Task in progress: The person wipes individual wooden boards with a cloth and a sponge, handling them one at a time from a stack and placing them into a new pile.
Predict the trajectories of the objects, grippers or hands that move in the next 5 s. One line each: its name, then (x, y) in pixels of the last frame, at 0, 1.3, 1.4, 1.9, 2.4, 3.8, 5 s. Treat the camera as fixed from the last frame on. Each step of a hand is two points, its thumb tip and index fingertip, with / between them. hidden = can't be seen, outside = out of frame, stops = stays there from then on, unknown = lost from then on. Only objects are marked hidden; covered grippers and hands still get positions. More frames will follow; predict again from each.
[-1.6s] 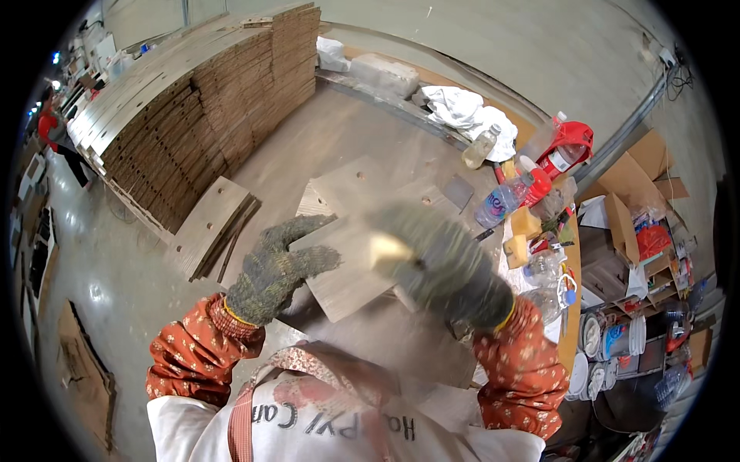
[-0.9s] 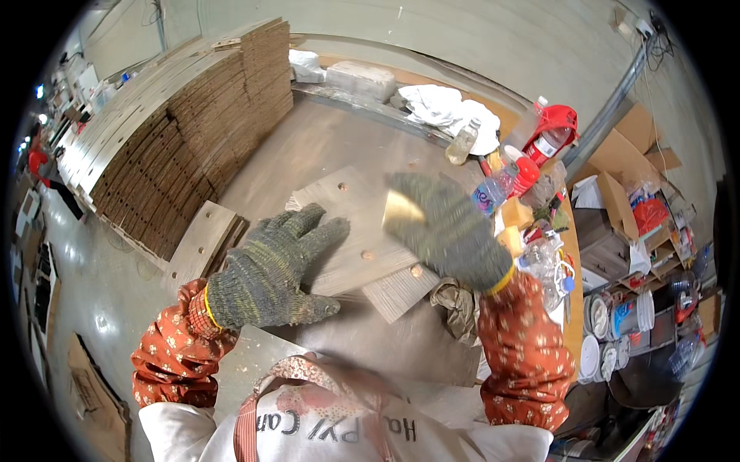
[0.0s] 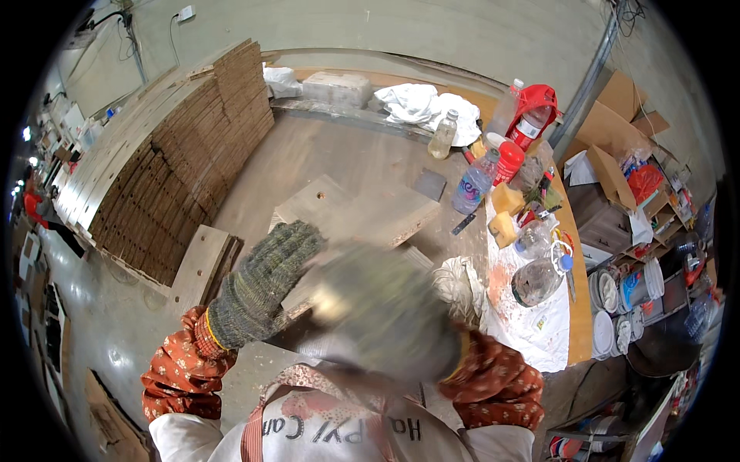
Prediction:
yellow sponge: (327, 305) (424, 287) (423, 284) (437, 242) (444, 291) (409, 178) (434, 187)
wooden board with drilled holes: (358, 237) (362, 256) (362, 254) (365, 258) (356, 246) (330, 239) (336, 240)
left hand: (305, 302)/(315, 247) (341, 293)/(351, 213) (339, 296)/(356, 220) (345, 294)/(363, 222) (350, 287)/(350, 214) (297, 297)/(310, 240) (276, 304)/(296, 230)
right hand: (326, 318)/(308, 268) (408, 309)/(428, 262) (410, 306)/(422, 261) (419, 264)/(438, 219) (428, 317)/(457, 262) (394, 187)/(418, 155) (417, 198)/(440, 164)

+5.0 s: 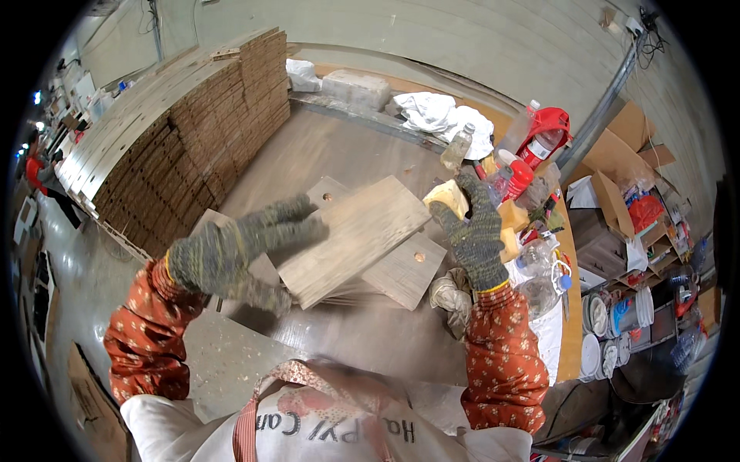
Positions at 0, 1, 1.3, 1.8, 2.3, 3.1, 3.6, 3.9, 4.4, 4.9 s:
yellow sponge: (446, 198) (466, 211) (465, 231) (481, 239) (428, 297) (466, 249) (398, 302) (422, 237) (427, 174) (424, 258)
wooden board with drilled holes: (354, 240) (375, 254) (369, 249) (370, 251) (374, 260) (376, 261) (362, 252) (360, 252) (359, 251) (366, 249)
left hand: (287, 300)/(313, 227) (337, 293)/(386, 241) (381, 306)/(421, 281) (388, 296)/(415, 282) (376, 240)/(383, 213) (331, 231)/(339, 186) (356, 234)/(360, 197) (355, 231)/(355, 194) (352, 234)/(353, 196) (367, 247)/(358, 194)
right hand: (430, 206)/(454, 175) (447, 218)/(464, 184) (446, 242)/(467, 210) (458, 251)/(487, 221) (407, 322)/(420, 272) (446, 266)/(475, 224) (385, 323)/(378, 282) (401, 255)/(408, 213) (405, 180)/(423, 147) (406, 278)/(417, 231)

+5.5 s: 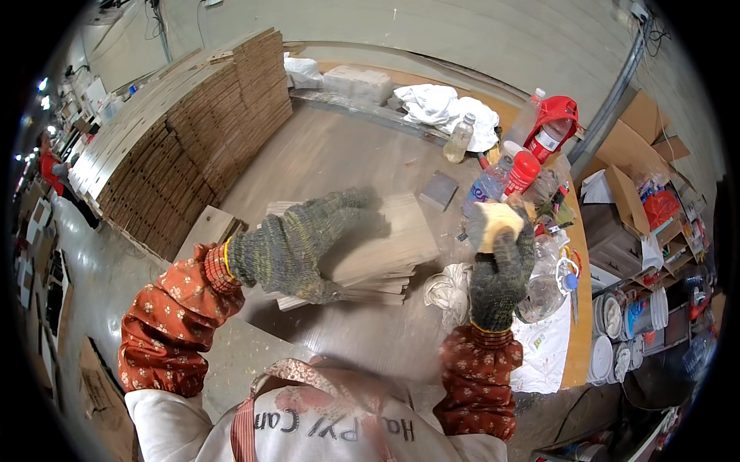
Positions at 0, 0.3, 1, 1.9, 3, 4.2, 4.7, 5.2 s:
yellow sponge: (499, 224) (440, 234) (471, 214) hidden (359, 240) hidden hidden hidden
crumpled off-white cloth: (449, 292) (449, 292) (449, 292) (405, 189) (192, 262) (202, 336) (217, 321) (231, 235)
wooden board with drilled holes: (358, 240) (361, 243) (353, 244) (322, 239) hidden (174, 242) (234, 296) (215, 332)
left hand: (339, 297)/(378, 223) (337, 304)/(375, 235) (297, 281)/(302, 200) (251, 249)/(261, 262) (268, 285)/(265, 248) (169, 314)/(153, 295) (204, 318)/(193, 301) (185, 322)/(192, 314)
right hand: (480, 232)/(501, 206) (418, 255)/(435, 208) (454, 215)/(473, 199) (413, 211)/(435, 167) (244, 309)/(225, 248) (203, 353)/(189, 314) (233, 325)/(213, 305) (235, 273)/(228, 245)

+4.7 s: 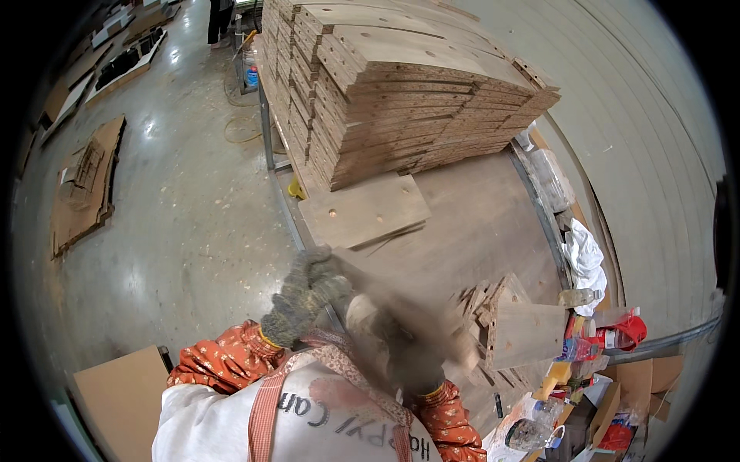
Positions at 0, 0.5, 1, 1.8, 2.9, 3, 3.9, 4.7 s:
crumpled off-white cloth: (365, 318) (430, 245) (419, 230) (291, 232) (329, 196) (349, 202) (347, 256) (459, 398)
wooden board with drilled holes: (393, 303) (346, 320) (343, 305) (355, 266) (371, 244) (356, 251) (387, 204) (387, 204)
left hand: (332, 287)/(326, 256) (302, 271)/(310, 263) (310, 254)/(309, 249) (355, 261)/(326, 236) (346, 248)/(335, 243) (347, 249)/(335, 237) (312, 236)/(312, 220) (478, 363)/(521, 326)
right hand: (375, 331)/(377, 302) (382, 263)/(400, 235) (418, 254)/(451, 231) (281, 213)/(284, 210) (345, 202)/(340, 179) (351, 193)/(353, 180) (362, 259)/(365, 252) (474, 405)/(485, 401)

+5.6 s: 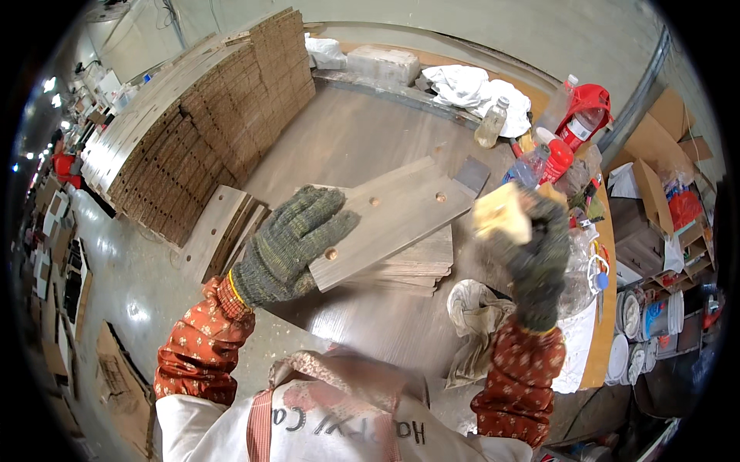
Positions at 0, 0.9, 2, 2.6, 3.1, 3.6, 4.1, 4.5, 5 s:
yellow sponge: (501, 215) (328, 283) (460, 252) (489, 246) (484, 248) (430, 250) (395, 246) (421, 178) (384, 271)
wooden board with drilled holes: (385, 219) (389, 219) (403, 229) (399, 231) (390, 243) (387, 241) (384, 226) (394, 245) (375, 245)
left hand: (327, 259)/(347, 217) (326, 272)/(347, 220) (327, 293)/(346, 215) (325, 271)/(360, 190) (367, 280)/(413, 210) (359, 208)/(373, 176) (353, 189)/(362, 153) (356, 189)/(368, 146) (351, 190)/(356, 169)
right hand: (491, 229)/(517, 201) (331, 301)/(329, 275) (446, 269)/(470, 239) (471, 262)/(502, 234) (469, 263)/(493, 234) (412, 269)/(418, 223) (387, 260)/(381, 214) (404, 201)/(412, 158) (376, 298)/(370, 249)

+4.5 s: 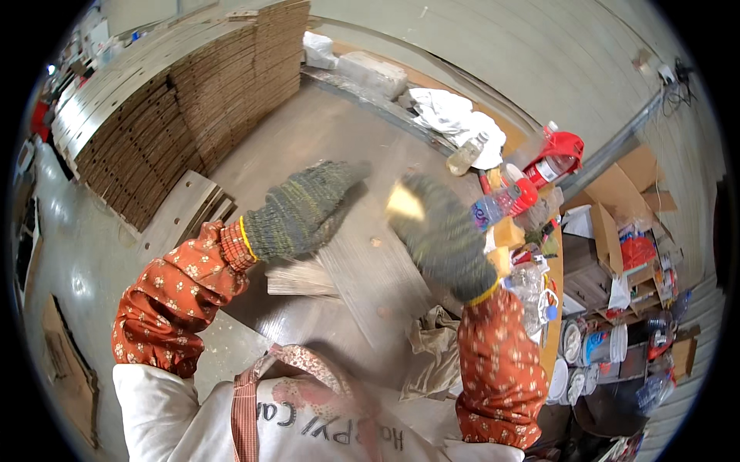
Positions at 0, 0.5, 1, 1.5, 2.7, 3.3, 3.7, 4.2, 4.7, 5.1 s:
yellow sponge: (405, 203) (363, 290) (385, 174) (469, 192) (452, 319) (438, 315) (456, 313) (350, 341) (374, 351) (322, 334)
wooden board with drilled holes: (370, 263) (349, 260) (346, 262) (357, 258) (360, 251) (359, 257) (361, 242) (349, 262) (364, 258) (356, 269)
left hand: (340, 203)/(361, 164) (335, 203)/(342, 182) (328, 219)/(338, 189) (359, 212)/(370, 186) (337, 195)/(353, 165) (374, 260)/(396, 220) (340, 279)/(358, 205) (367, 239)/(357, 187) (374, 217)/(353, 179) (354, 226)/(371, 198)
right hand: (386, 223)/(400, 183) (352, 314)/(356, 268) (368, 189)/(382, 153) (451, 200)/(474, 174) (437, 334)/(470, 308) (413, 326)/(450, 306) (430, 324)/(476, 312) (327, 363)/(362, 320) (361, 365)/(379, 340) (320, 357)/(327, 321)

